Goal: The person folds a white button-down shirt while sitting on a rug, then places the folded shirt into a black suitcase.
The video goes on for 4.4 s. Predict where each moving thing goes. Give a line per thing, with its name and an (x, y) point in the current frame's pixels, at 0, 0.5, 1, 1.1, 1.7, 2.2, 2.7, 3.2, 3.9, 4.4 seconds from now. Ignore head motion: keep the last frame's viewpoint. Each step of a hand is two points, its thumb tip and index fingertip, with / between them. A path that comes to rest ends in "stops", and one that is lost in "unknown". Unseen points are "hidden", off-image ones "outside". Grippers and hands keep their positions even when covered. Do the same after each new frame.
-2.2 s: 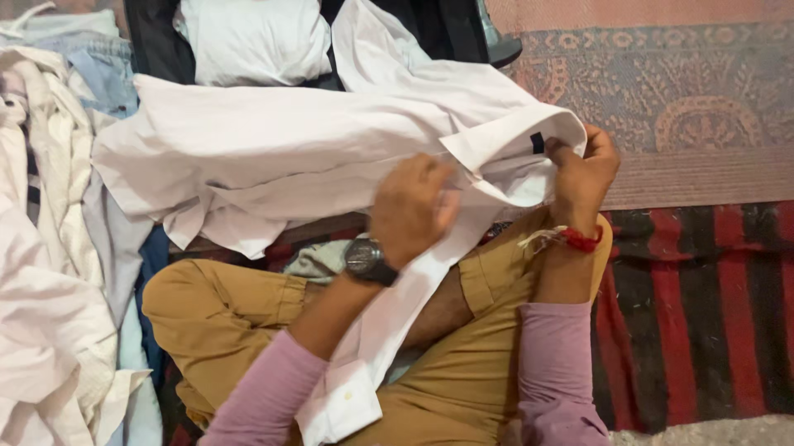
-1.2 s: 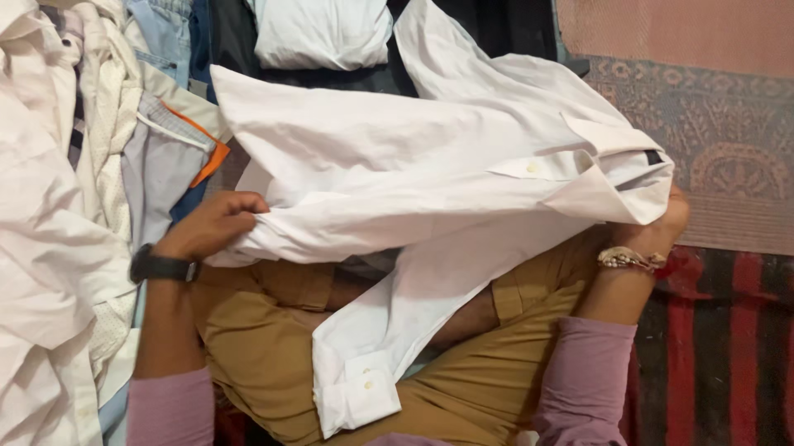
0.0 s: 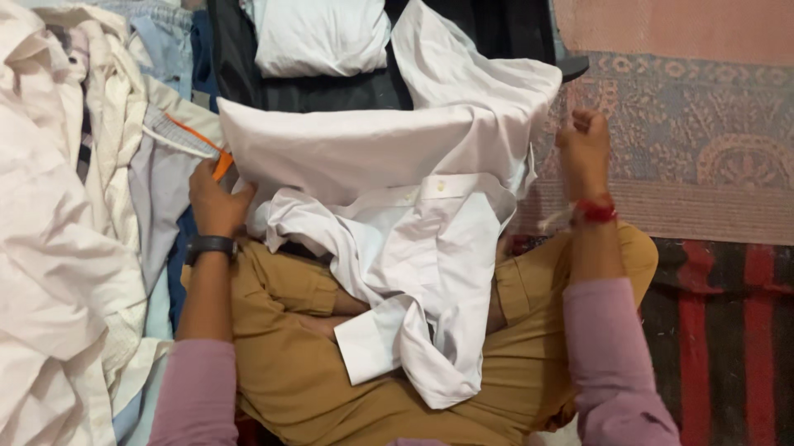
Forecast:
white button-down shirt: (397, 183) (405, 181) (419, 184) (418, 184) (445, 182) (461, 190) (463, 195) (464, 186) (452, 191) (454, 190)
left hand: (252, 184)/(213, 160) (276, 187)/(242, 165) (243, 174)/(205, 161) (242, 165)/(202, 153) (461, 9)/(433, 52) (477, 0)/(460, 2) (514, 31)/(455, 46) outside outside (453, 148)/(443, 115)
right hand: (563, 132)/(575, 110) (568, 140)/(563, 138) (596, 123)/(621, 112) (595, 87)/(624, 63) (575, 93)/(580, 100) (600, 126)/(585, 122) (563, 162)/(577, 154) (586, 114)/(592, 115) (587, 69)/(592, 62) (585, 81)/(591, 63)

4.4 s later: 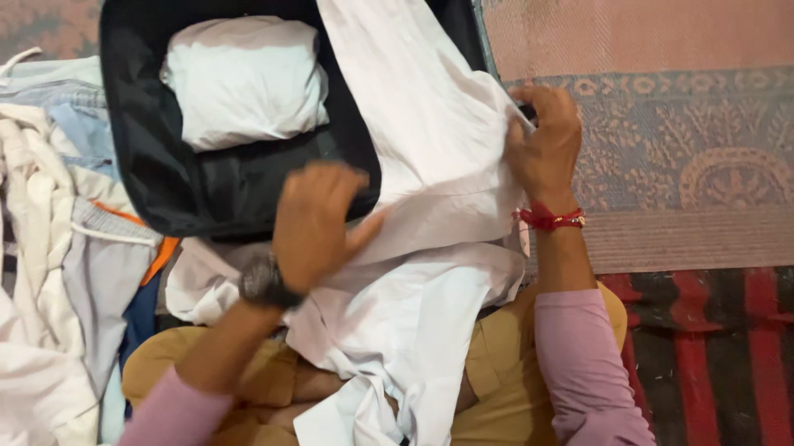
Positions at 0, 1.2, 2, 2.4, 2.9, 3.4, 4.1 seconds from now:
white button-down shirt: (397, 248) (334, 233) (329, 241) (342, 239) (324, 247) (321, 253) (311, 275)
left hand: (379, 215)/(361, 183) (144, 112)/(121, 109) (252, 304)/(202, 248) (208, 271)/(136, 269) (105, 322)/(70, 296) (216, 318)/(213, 290) (194, 365)/(190, 358)
right hand: (518, 118)/(520, 101) (516, 45)/(537, 57) (383, 292)/(365, 243) (379, 293)/(388, 273) (392, 402)/(387, 403) (349, 390)/(346, 360) (387, 377)/(392, 354)

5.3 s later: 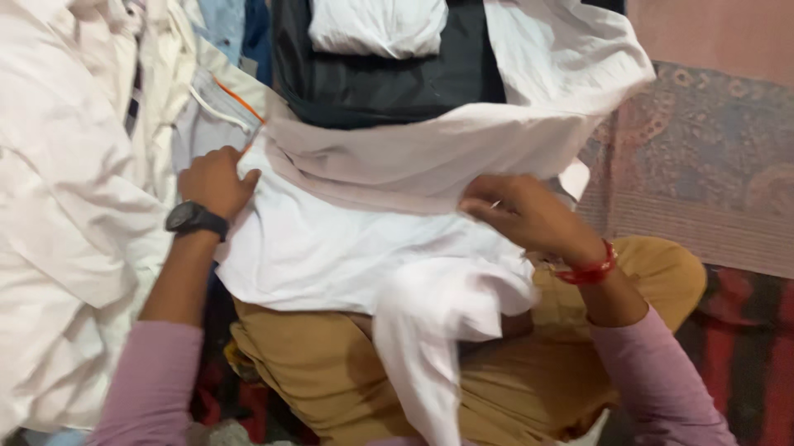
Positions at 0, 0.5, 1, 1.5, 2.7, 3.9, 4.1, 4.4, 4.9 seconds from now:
white button-down shirt: (409, 208) (395, 204) (424, 194) (412, 193) (446, 191) (442, 203) (447, 200) (446, 198) (443, 194)
left hand: (261, 175)/(238, 161) (269, 166)/(264, 152) (294, 82)/(280, 66) (490, 291)/(492, 264) (364, 145)/(359, 123) (337, 204)/(327, 177) (331, 177)/(335, 169) (283, 151)/(282, 147) (355, 146)/(336, 155)
right hand: (468, 218)/(468, 206) (570, 115)/(574, 106) (649, 151)/(649, 141) (558, 185)/(574, 177) (536, 251)/(540, 221) (599, 208)/(618, 206) (589, 205)/(606, 198) (589, 205)/(603, 197) (607, 189)/(598, 185)

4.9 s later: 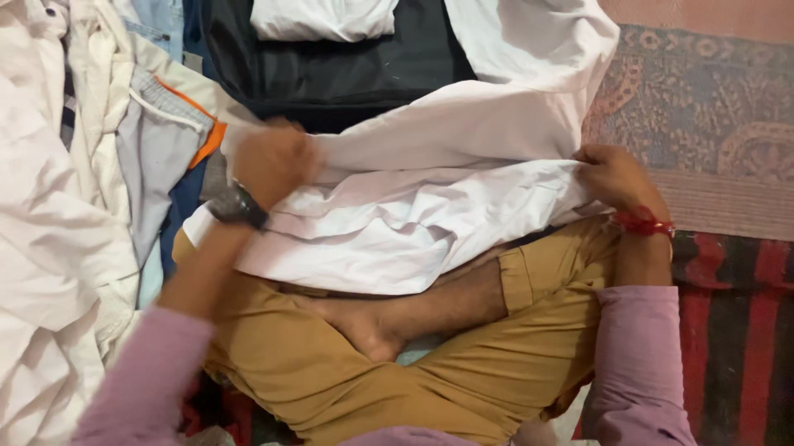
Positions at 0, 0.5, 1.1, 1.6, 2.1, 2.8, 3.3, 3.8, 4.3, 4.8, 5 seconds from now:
white button-down shirt: (416, 186) (404, 190) (424, 201) (415, 192) (425, 188) (406, 206) (412, 203) (411, 198) (412, 206) (417, 195) (422, 193)
left hand: (317, 139)/(297, 151) (480, 253)/(467, 248) (391, 244)/(391, 242) (278, 144)/(280, 133) (274, 131)/(273, 125) (230, 336)/(226, 318) (353, 230)/(353, 167) (495, 305)/(486, 276) (407, 224)/(404, 216) (272, 123)/(257, 114) (268, 93)/(245, 64)
right hand: (585, 172)/(576, 167) (551, 159)/(554, 171) (541, 192)/(545, 195) (551, 223)/(537, 206) (549, 214)/(542, 201) (547, 212)/(545, 205) (564, 217)/(576, 166) (564, 196)/(577, 189) (623, 87)/(631, 82) (590, 14)/(609, 13) (617, 16)/(611, 1)

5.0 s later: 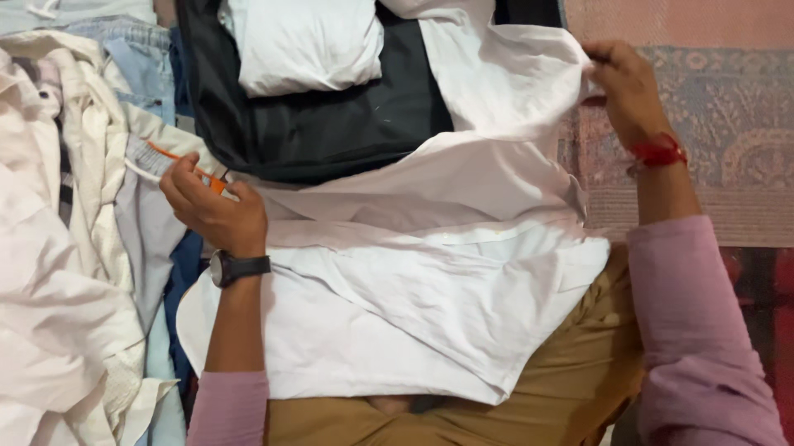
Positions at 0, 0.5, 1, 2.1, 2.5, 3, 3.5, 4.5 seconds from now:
white button-down shirt: (409, 254) (412, 241) (427, 229) (441, 246) (409, 279) (389, 268) stops
left hand: (234, 181)/(206, 158) (417, 37)/(424, 14) outside outside (420, 420)/(418, 383) (361, 296)/(357, 281) (299, 214)/(296, 203) (196, 210)/(191, 207)
right hand: (592, 65)/(584, 48) (565, 99)/(581, 96) (570, 84)/(584, 82) (581, 140)/(588, 118) (608, 124)/(622, 125) (600, 149)/(580, 153) (545, 186)/(539, 146) (578, 118)/(599, 112)

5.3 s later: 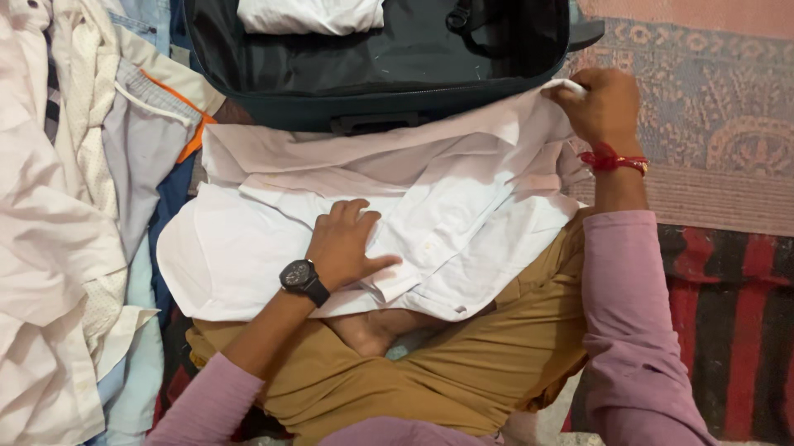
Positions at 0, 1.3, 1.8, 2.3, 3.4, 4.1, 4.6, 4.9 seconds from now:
left hand: (394, 260)/(376, 217) (211, 182)/(219, 177) (251, 172)/(247, 139) (272, 141)/(268, 130) (447, 191)/(437, 168) (251, 140)/(220, 112) (263, 127)/(238, 100) (392, 304)/(398, 255)
right hand: (548, 91)/(564, 87) (546, 204)/(541, 194) (574, 161)/(559, 144) (609, 127)/(591, 117) (601, 137)/(603, 119) (554, 156)/(559, 125) (579, 119)/(578, 103) (554, 194)/(535, 174)

